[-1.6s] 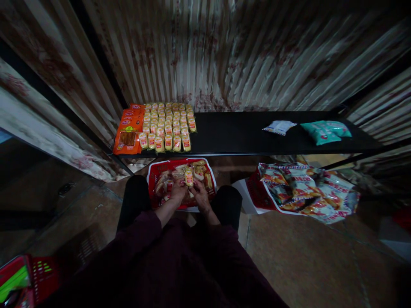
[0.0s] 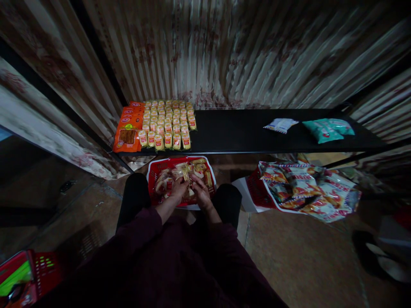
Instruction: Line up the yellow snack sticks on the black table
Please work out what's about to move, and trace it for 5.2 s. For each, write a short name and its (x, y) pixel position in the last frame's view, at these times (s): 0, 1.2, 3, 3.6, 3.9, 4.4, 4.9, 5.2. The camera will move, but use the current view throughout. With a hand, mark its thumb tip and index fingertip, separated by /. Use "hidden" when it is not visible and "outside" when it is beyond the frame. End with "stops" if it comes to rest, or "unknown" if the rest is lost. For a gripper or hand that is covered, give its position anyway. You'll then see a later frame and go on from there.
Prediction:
yellow snack stick with red label: (187, 175) (187, 178) (190, 176) (194, 173) (197, 172) (203, 160) (206, 142) (203, 131)
left hand: (190, 182)/(190, 178) (187, 183)/(186, 179) (191, 188)/(192, 177) (190, 183)/(193, 175) (192, 182)/(195, 173) (195, 169)/(200, 160) (200, 155)/(203, 146) (202, 143)/(204, 134)

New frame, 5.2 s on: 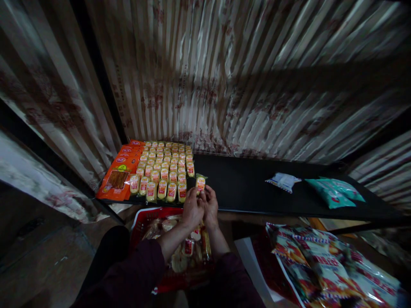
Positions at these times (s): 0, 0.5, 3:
yellow snack stick with red label: (200, 184) (195, 175) (192, 173)
left hand: (199, 200)/(201, 188) (201, 185)/(204, 176) (204, 185)/(203, 174)
right hand: (202, 192)/(204, 187) (199, 183)/(201, 178) unknown

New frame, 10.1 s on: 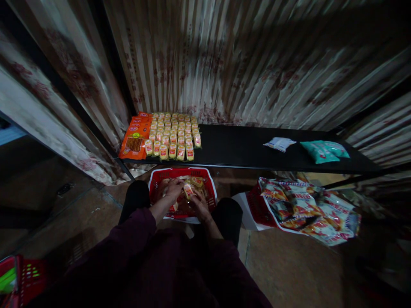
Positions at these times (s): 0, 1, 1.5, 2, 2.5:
left hand: (184, 184)/(185, 184) (188, 192)/(189, 192) (187, 193)/(188, 193) (189, 195)/(188, 188) (190, 196)/(190, 186)

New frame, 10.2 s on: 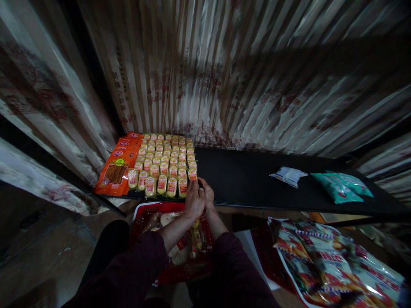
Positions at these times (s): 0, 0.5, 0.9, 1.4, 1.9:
right hand: (198, 186)/(195, 179) (199, 188)/(196, 180) (203, 179)/(200, 177) (203, 167)/(197, 165) (201, 168)/(193, 165)

